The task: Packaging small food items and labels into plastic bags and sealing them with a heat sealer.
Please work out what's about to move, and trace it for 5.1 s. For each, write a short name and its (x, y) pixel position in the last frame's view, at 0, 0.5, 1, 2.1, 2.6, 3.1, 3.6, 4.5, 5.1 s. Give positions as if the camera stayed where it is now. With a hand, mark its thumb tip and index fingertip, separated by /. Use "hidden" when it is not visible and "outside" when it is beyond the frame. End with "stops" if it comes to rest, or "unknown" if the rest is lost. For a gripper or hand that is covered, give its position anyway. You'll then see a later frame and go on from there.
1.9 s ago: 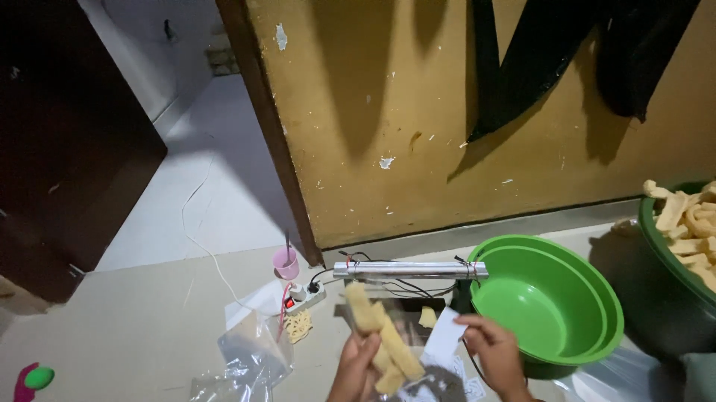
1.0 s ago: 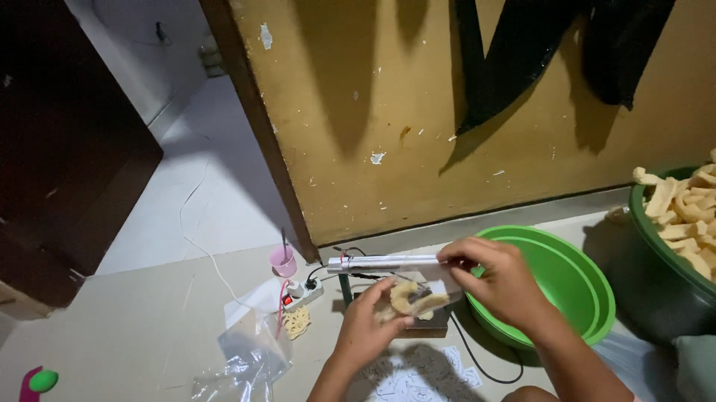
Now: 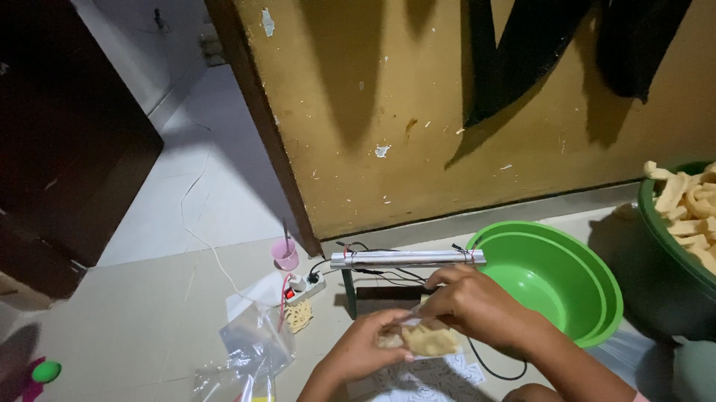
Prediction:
clear plastic bag of crackers: (425, 337) (429, 361) (430, 361) (415, 325) (414, 327) (413, 328) (426, 363) (429, 359) (432, 362)
left hand: (411, 359)/(416, 318) (417, 377)/(423, 342) (419, 378)/(422, 341) (405, 354)/(401, 299) (397, 361)/(402, 306) (405, 359)/(406, 309) (418, 391)/(430, 333) (400, 344)/(394, 313) (410, 395)/(414, 390)
right hand: (434, 319)/(428, 324) (427, 348)/(416, 349) (433, 348)/(415, 354) (439, 286)/(426, 280) (453, 296)/(448, 298) (440, 315)/(436, 316) (440, 341)/(445, 352) (448, 322)/(439, 321) (488, 385)/(473, 369)

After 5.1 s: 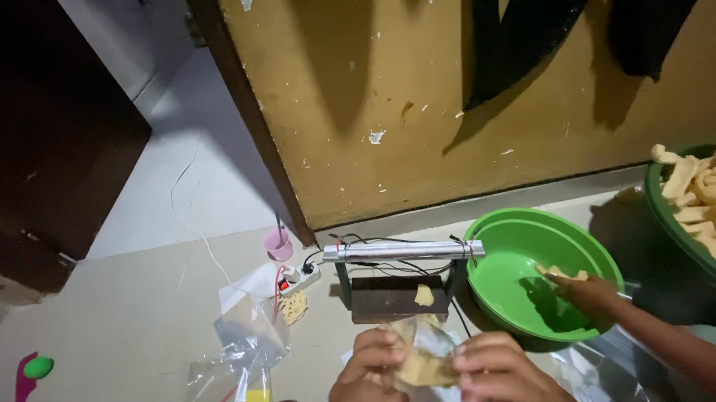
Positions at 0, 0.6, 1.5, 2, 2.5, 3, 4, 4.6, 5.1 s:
clear plastic bag of crackers: (424, 362) (409, 345) (467, 306) (424, 361) (414, 378) (407, 369) (408, 359) (392, 315) (392, 313)
left hand: (400, 397)/(405, 390) (378, 332)/(395, 321) (354, 334)/(354, 304) (403, 354)/(409, 337) (387, 366)/(383, 367) (381, 349)/(393, 345) (380, 340)/(379, 337) (362, 271)/(364, 270) (361, 267)/(361, 268)
right hand: (482, 386)/(467, 370) (460, 316)/(439, 316) (480, 307)/(473, 307) (460, 337)/(458, 330) (467, 365)/(459, 355) (457, 333)/(452, 338) (431, 328)/(432, 331) (418, 270)/(418, 271) (417, 268)/(425, 275)

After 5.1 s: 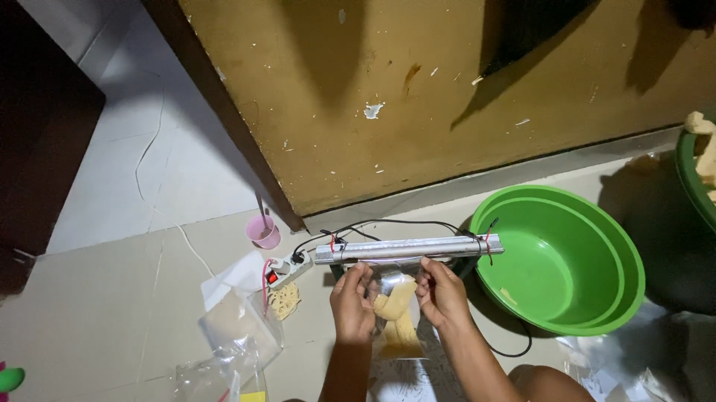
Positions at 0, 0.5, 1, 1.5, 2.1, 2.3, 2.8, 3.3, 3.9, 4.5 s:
clear plastic bag of crackers: (396, 314) (397, 313) (399, 313) (391, 345) (428, 375) (435, 381) (467, 335) (399, 359) (392, 359) (406, 331)
white printed paper label: hidden hidden hidden hidden hidden hidden hidden (390, 384) (387, 385) (397, 356)
left hand: (360, 266)/(360, 265) (361, 265)/(360, 264) (381, 287)/(383, 287) (348, 329)/(355, 328) outside/(424, 350) outside/(432, 362) outside/(375, 319) (326, 361)/(392, 305) (328, 354)/(393, 307) (296, 352)/(365, 297)
right hand: (422, 261)/(431, 269) (423, 260)/(430, 268) (427, 293)/(446, 265) (462, 325)/(461, 300) outside/(460, 340) outside/(455, 349) (476, 374)/(494, 322) outside outside/(433, 379) (473, 344)/(479, 304)

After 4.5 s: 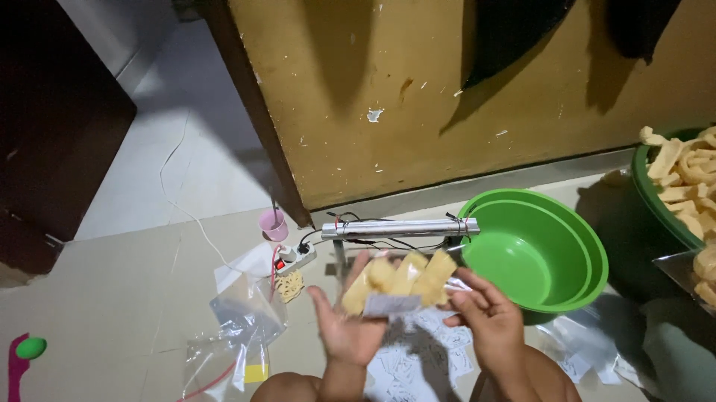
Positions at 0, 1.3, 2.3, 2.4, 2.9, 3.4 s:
clear plastic bag of crackers: (399, 285) (401, 306) (396, 289) (396, 290) (402, 288) (423, 387)
white printed paper label: (392, 305) (396, 301) (424, 279) (422, 281) (422, 287) hidden
left hand: (310, 290)/(366, 252) (396, 312)/(373, 255) (377, 305)/(361, 275) (376, 303)/(363, 276) (379, 307)/(367, 289) (281, 329)/(286, 316)
right hand: (456, 301)/(462, 271) (423, 309)/(420, 282) (459, 289)/(461, 274) (457, 291)/(459, 274) (464, 295)/(467, 272) (436, 360)/(432, 364)

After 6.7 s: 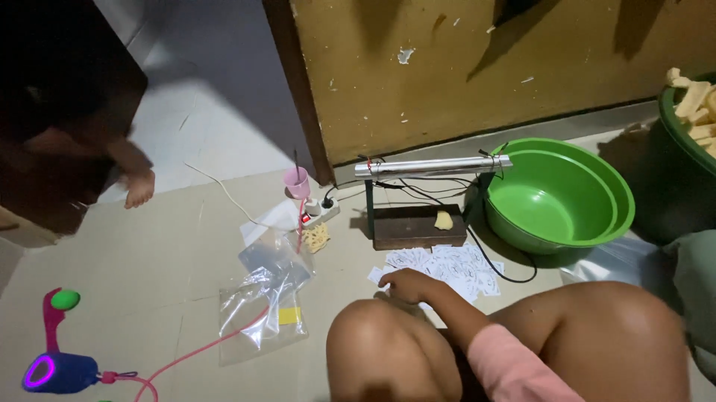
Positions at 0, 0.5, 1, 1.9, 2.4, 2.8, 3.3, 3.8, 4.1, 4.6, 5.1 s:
clear plastic bag of crackers: hidden hidden hidden (572, 224) (550, 223) (586, 219) (479, 279) (410, 255) (399, 256) (393, 249) (404, 260)
right hand: (382, 292)/(380, 284) (503, 288)/(495, 262) (645, 199)/(664, 173) (611, 232)/(601, 218) (555, 230)/(562, 222) (609, 218)/(609, 206) (481, 248)/(472, 243) (460, 227)/(474, 204) (457, 243)/(456, 230) (448, 292)/(434, 283) (462, 264)/(455, 263)

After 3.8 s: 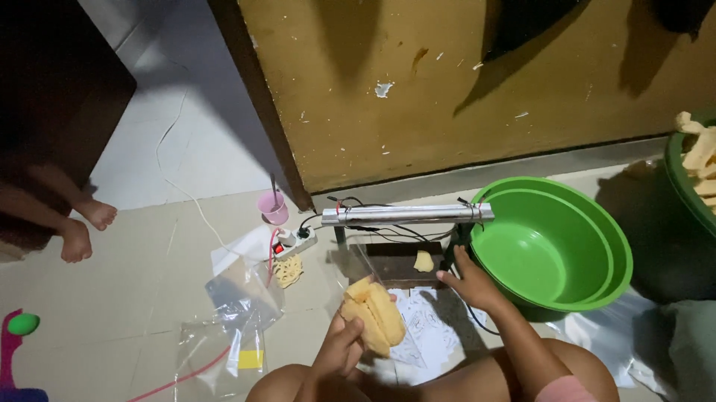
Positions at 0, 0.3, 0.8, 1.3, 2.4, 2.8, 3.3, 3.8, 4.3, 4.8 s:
clear plastic bag of crackers: (373, 314) (365, 307) (357, 302) (370, 313) (381, 324) (398, 338) (420, 308) (423, 310) (449, 330) (448, 344)
white printed paper label: hidden hidden hidden (433, 306) (425, 288) (436, 266) (454, 284) (423, 311) hidden hidden
left hand: (360, 318)/(367, 284) (363, 311)/(354, 285) (345, 303)/(344, 284) (363, 310)/(361, 289) (380, 317)/(380, 301) (400, 324)/(400, 310) (421, 312)/(425, 292) (417, 318)/(417, 292) (421, 352)/(438, 290) (357, 349)/(410, 351)
right hand: (437, 273)/(456, 245) (436, 287)/(436, 271) (424, 338)/(410, 325) (439, 311)/(432, 309) (437, 296)/(443, 297) (448, 263)/(441, 258) (469, 280)/(465, 290) (443, 288)/(443, 287) (473, 308)/(467, 296) (508, 367)/(498, 342)

